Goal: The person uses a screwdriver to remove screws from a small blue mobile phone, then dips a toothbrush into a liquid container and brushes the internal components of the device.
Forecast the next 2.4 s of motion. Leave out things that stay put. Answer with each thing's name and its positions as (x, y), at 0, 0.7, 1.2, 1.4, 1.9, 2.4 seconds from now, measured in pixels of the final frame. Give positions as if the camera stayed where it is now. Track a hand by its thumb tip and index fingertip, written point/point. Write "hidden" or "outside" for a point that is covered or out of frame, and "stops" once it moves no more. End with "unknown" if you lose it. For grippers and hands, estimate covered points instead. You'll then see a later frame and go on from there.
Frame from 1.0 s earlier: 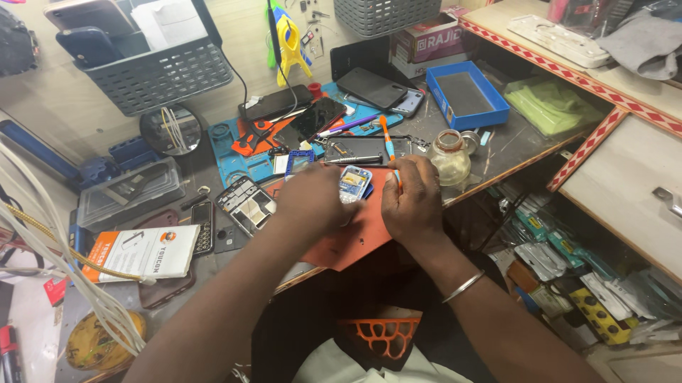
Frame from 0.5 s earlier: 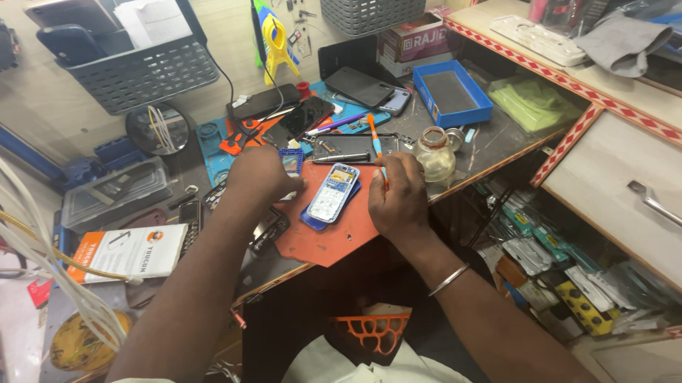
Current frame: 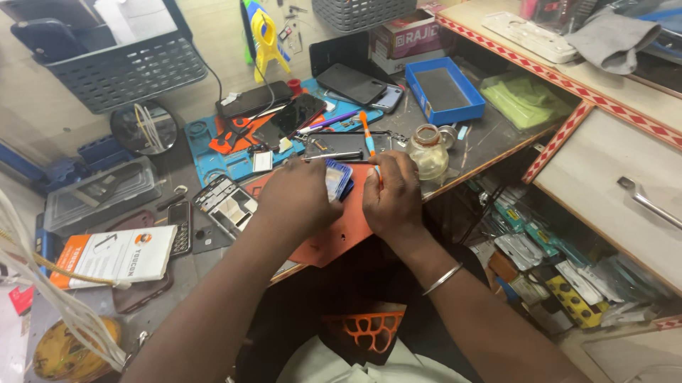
small blue mobile phone: (335, 186) (366, 106) (468, 78) (489, 73) stops
orange and blue toothbrush: (370, 146) (379, 146) (394, 140) (400, 138) (415, 132) (361, 146)
blue phone front cover with keypad: (337, 176) (371, 99) (456, 72) (495, 61) stops
left hand: (330, 203)/(315, 177) (363, 140)/(339, 109) (467, 72)/(448, 57) (479, 49)/(444, 42) (272, 164)/(244, 167) (289, 230)/(238, 220)
right hand: (372, 172)/(373, 159) (375, 171)/(377, 157) (368, 177)/(375, 155) (374, 174)/(378, 155) (414, 160)/(413, 146) (358, 175)/(367, 162)

